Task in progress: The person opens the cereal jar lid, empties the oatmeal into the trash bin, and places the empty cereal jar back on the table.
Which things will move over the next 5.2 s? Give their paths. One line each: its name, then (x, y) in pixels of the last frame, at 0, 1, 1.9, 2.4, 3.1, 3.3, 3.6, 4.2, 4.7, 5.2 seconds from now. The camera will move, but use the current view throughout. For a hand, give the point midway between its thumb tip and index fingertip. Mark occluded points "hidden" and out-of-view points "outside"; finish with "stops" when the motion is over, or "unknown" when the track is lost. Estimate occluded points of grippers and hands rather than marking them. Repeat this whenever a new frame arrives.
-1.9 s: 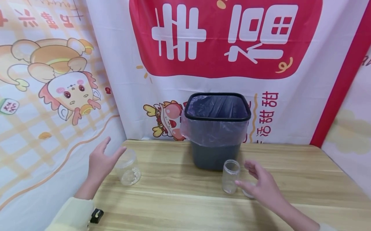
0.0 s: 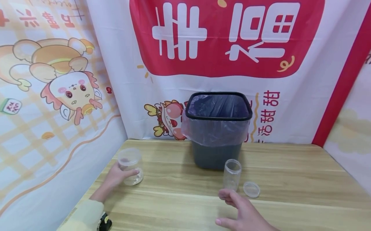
large clear plastic cereal jar: (131, 169) (158, 173) (180, 182) (188, 184) (190, 185) (190, 186) (190, 187) (189, 196) (188, 188) (188, 188)
large clear plastic jar lid: (129, 156) (162, 158) (189, 167) (198, 170) (202, 175) (202, 176) (202, 178) (202, 179) (199, 173) (199, 173)
left hand: (130, 164) (158, 168) (181, 177) (189, 180) (191, 185) (190, 185) (190, 188) (191, 191) (190, 183) (189, 183)
right hand: (214, 205) (202, 189) (194, 173) (193, 170) (196, 174) (195, 176) (196, 177) (195, 179) (196, 174) (193, 173)

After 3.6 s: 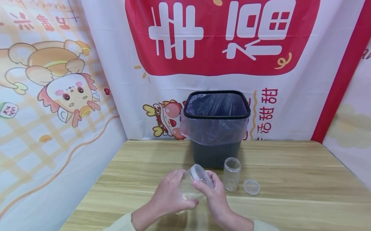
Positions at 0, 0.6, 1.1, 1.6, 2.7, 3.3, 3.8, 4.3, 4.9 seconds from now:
large clear plastic cereal jar: (190, 186) (189, 196) (187, 187) stops
large clear plastic jar lid: (202, 177) (201, 178) (198, 172) stops

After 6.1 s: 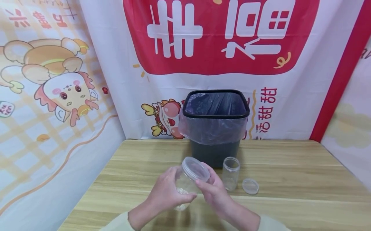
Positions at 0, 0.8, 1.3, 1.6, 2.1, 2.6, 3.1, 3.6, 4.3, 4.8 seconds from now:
large clear plastic jar lid: (196, 169) (196, 170) (195, 169) (195, 169) (195, 170) (197, 171) (193, 169) (195, 169) (199, 166) (213, 158)
right hand: (194, 171) (192, 172) (192, 171) (191, 170) (193, 170) (193, 172) (191, 170) (193, 171) (196, 166) (209, 158)

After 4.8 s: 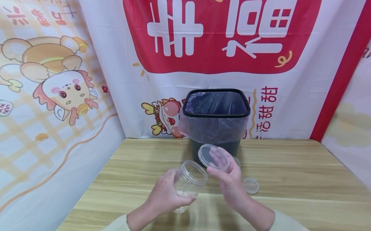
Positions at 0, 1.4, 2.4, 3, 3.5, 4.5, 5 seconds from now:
large clear plastic cereal jar: (188, 186) (192, 187) (197, 190) stops
large clear plastic jar lid: (213, 158) (269, 148) (271, 160) (268, 165) (264, 170) (266, 172) (267, 172)
left hand: (186, 184) (192, 184) (196, 190) (196, 192) (195, 193) (192, 192) (192, 186)
right hand: (210, 158) (265, 147) (264, 160) (264, 166) (260, 169) unknown

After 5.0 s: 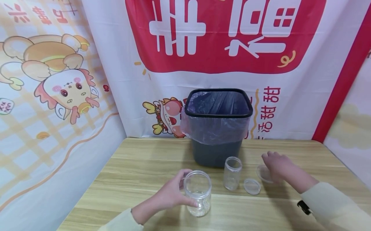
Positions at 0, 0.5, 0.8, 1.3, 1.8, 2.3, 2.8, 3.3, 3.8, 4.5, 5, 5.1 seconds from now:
large clear plastic cereal jar: (198, 193) (198, 193) (198, 193) (199, 193) (206, 191) (210, 193) (210, 193) (210, 193) (221, 192) (242, 183) (258, 159) (260, 153)
left hand: (193, 186) (195, 185) (196, 185) (196, 184) (199, 184) (200, 186) (201, 188) (202, 188) (199, 171) (197, 124) (201, 116) (200, 115)
right hand: (267, 168) (262, 175) (262, 179) (258, 185) (245, 189) (220, 193) (210, 195) (209, 197) (218, 197) (237, 188) (251, 163) (253, 156)

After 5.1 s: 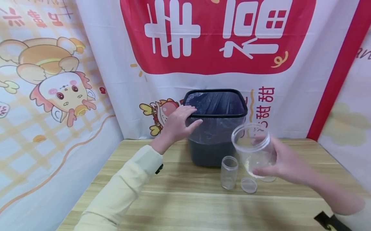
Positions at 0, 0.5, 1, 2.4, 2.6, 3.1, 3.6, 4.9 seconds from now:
large clear plastic cereal jar: (254, 151) (255, 115) (247, 92) (236, 92) (235, 92) (232, 94) (228, 95) (222, 94)
right hand: (248, 154) (250, 118) (245, 97) (237, 91) (237, 91) (234, 90) (230, 89) (219, 91)

